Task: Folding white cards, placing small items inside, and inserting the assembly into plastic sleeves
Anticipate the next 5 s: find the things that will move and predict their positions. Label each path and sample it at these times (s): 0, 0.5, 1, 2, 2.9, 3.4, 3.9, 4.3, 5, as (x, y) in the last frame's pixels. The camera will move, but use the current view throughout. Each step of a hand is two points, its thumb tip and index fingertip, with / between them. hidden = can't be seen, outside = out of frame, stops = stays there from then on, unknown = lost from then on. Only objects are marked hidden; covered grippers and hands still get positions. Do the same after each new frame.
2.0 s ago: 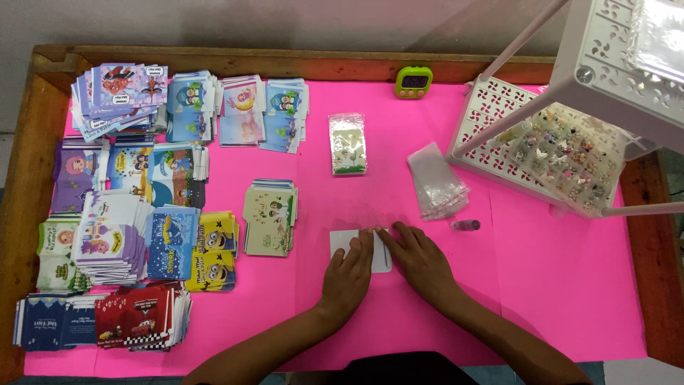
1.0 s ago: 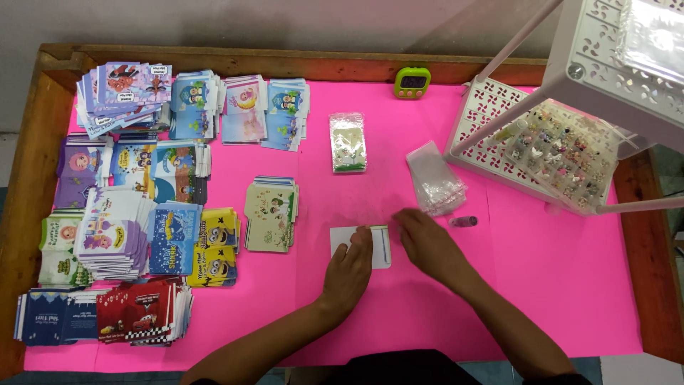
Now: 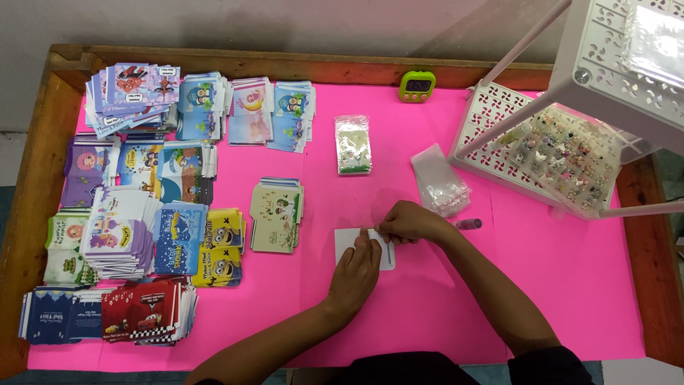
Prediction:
folding card with white inside and pale green cartoon print: (364, 249) (365, 248) (364, 249) (378, 251) (378, 258) (371, 256) stops
left hand: (368, 253)/(371, 241) (384, 255)/(373, 230) (385, 257)/(372, 230) (387, 256)/(374, 233) (373, 236)/(371, 236) (361, 224)/(361, 227) (358, 223)/(357, 223) (360, 223)/(360, 228) (364, 229)/(365, 228)
right hand: (380, 229)/(391, 242) (399, 229)/(410, 243) (381, 226)/(390, 241) (391, 237)/(384, 225) (388, 232)/(383, 228) (391, 233)/(389, 231) (385, 228)/(385, 214) (384, 233)/(387, 236) (385, 234)/(391, 229)

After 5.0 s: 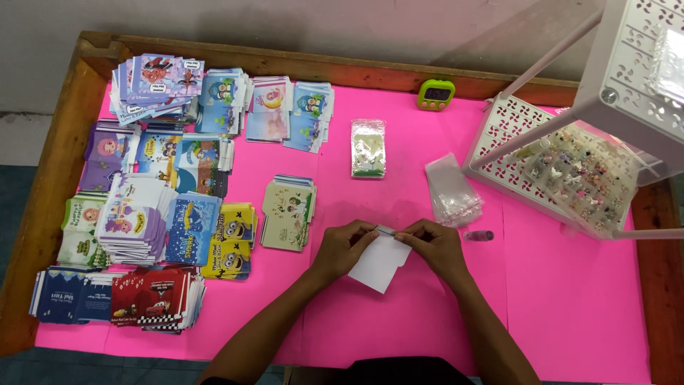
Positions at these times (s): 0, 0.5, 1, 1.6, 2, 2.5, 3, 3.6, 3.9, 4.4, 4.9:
folding card with white inside and pale green cartoon print: (379, 260) (375, 237) (387, 218) (391, 225) stops
left hand: (374, 231)/(375, 231) (357, 217)/(357, 209) (371, 230)/(369, 211) (382, 241)/(376, 218) (375, 234)/(371, 218) (376, 234)/(369, 213) (373, 231)/(365, 211) (378, 235)/(388, 230) (378, 236)/(380, 222) stops
right hand: (395, 237)/(401, 234) (394, 244)/(390, 238) (396, 235)/(398, 229) (398, 235)/(418, 216) (403, 231)/(419, 210) (403, 228)/(421, 210) (403, 229)/(419, 210) (397, 234)/(414, 207) (401, 232)/(415, 213) (399, 233)/(414, 213) (396, 238)/(417, 206)

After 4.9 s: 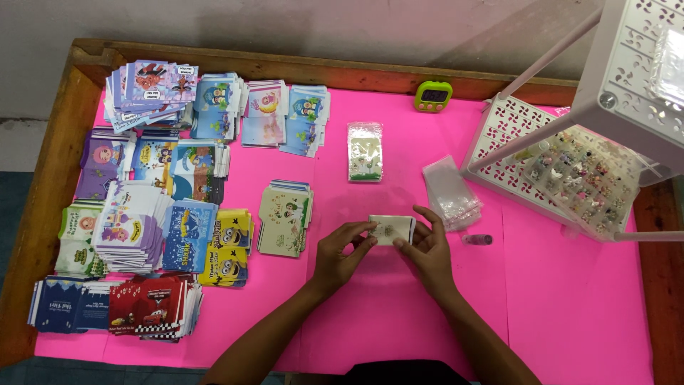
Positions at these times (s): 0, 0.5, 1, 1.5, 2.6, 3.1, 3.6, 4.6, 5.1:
folding card with white inside and pale green cartoon print: (391, 230) (395, 231) (395, 231) (393, 230) (381, 219) (384, 235) stops
left hand: (372, 238)/(374, 224) (375, 239)/(377, 226) (376, 240)/(377, 226) (374, 237)/(375, 223) (364, 228)/(363, 212) (367, 234)/(372, 234) (371, 247)/(372, 232) (379, 244)/(373, 219) (383, 245)/(376, 222)
right hand: (393, 242)/(415, 209) (382, 250)/(400, 226) (381, 247)/(395, 231) (382, 241)/(396, 224) (417, 230)/(405, 212) (402, 237)/(395, 230) (394, 216)/(392, 219) (381, 223)/(384, 235) (402, 237)/(405, 250)

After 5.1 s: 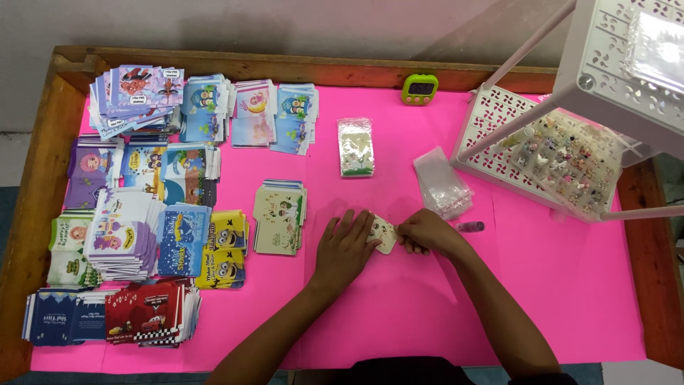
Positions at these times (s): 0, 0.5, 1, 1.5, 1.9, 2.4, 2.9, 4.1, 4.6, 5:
folding card with white inside and pale green cartoon print: (377, 233) (374, 236) (370, 240) (371, 241) (372, 239) (369, 205) (370, 229) (373, 243) (372, 248) (387, 242)
left hand: (379, 240)/(371, 217) (372, 239)/(365, 207) (370, 235)/(364, 205) (368, 230)/(368, 228) (363, 225)/(365, 225) (344, 212)/(345, 212) (368, 229)/(358, 209) (359, 221)/(357, 213) (370, 228)/(367, 230) (372, 229)/(369, 226)
right hand: (397, 231)/(401, 243) (384, 225)/(386, 214) (375, 233)/(378, 223) (376, 232)/(374, 228) (382, 233)/(383, 228) (408, 209)/(410, 200) (386, 228)/(383, 222) (382, 233)/(382, 227) (384, 235)/(384, 232) (395, 223)/(390, 215)

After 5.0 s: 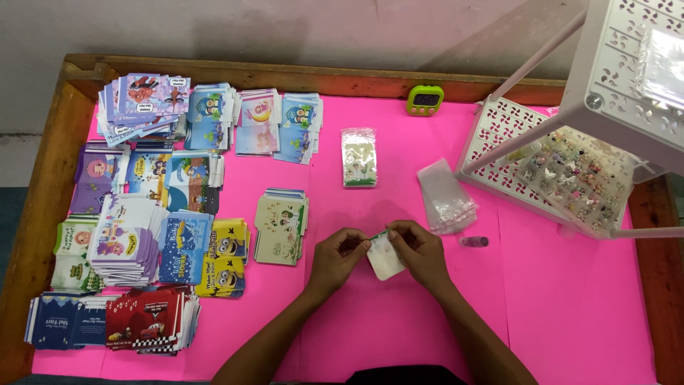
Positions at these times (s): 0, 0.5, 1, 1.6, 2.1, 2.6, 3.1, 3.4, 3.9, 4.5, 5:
clear plastic sleeve: hidden hidden hidden (385, 211) (336, 220) (340, 220) (353, 219) (347, 223) stops
clear plastic sleeve: hidden (446, 193) (445, 193) (392, 208) (382, 219) (386, 220) (392, 216) (386, 215) (390, 217) (439, 193) (445, 193)
left hand: (370, 242)/(367, 238) (367, 241)/(360, 232) (390, 272)/(391, 247) (374, 252)/(358, 215) (331, 224)/(336, 206) (333, 224)/(339, 207) (332, 227)/(334, 210) (349, 234)/(357, 217) (348, 232)/(355, 217) (348, 233)/(355, 219) (347, 231)/(358, 225)
right hand: (393, 235)/(389, 228) (416, 215)/(416, 201) (407, 216)/(429, 199) (367, 253)/(377, 223) (388, 235)/(392, 214) (377, 236)/(382, 232) (390, 218)/(410, 200) (392, 222)/(398, 208) (393, 221)/(397, 204) (447, 194)/(452, 158) (412, 201)/(434, 184)

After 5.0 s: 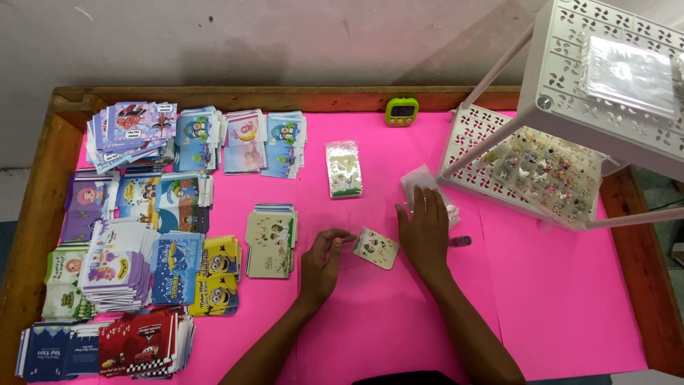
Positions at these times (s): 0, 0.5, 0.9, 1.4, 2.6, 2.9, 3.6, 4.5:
folding card with white inside and pale green cartoon print: (376, 248) (373, 248) (373, 246) (365, 252) (353, 238) (352, 238) (351, 239) (366, 234)
clear plastic sleeve: (336, 234) (333, 238) (330, 235) (336, 242) (349, 237) (348, 236) (347, 236) (367, 235)
left hand: (336, 238)/(346, 232) (333, 236)/(341, 237) (330, 233)/(339, 232) (340, 237)/(349, 236) (350, 245)/(338, 225) (356, 248)/(340, 230) (355, 249)/(342, 234) (345, 242)/(345, 240)
right hand: (397, 206)/(417, 188) (369, 256)/(376, 233) (385, 239)/(385, 228) (375, 246)/(380, 229) (372, 251)/(372, 244) (372, 251)/(372, 245) (372, 255)/(376, 248) (377, 247)/(383, 244)

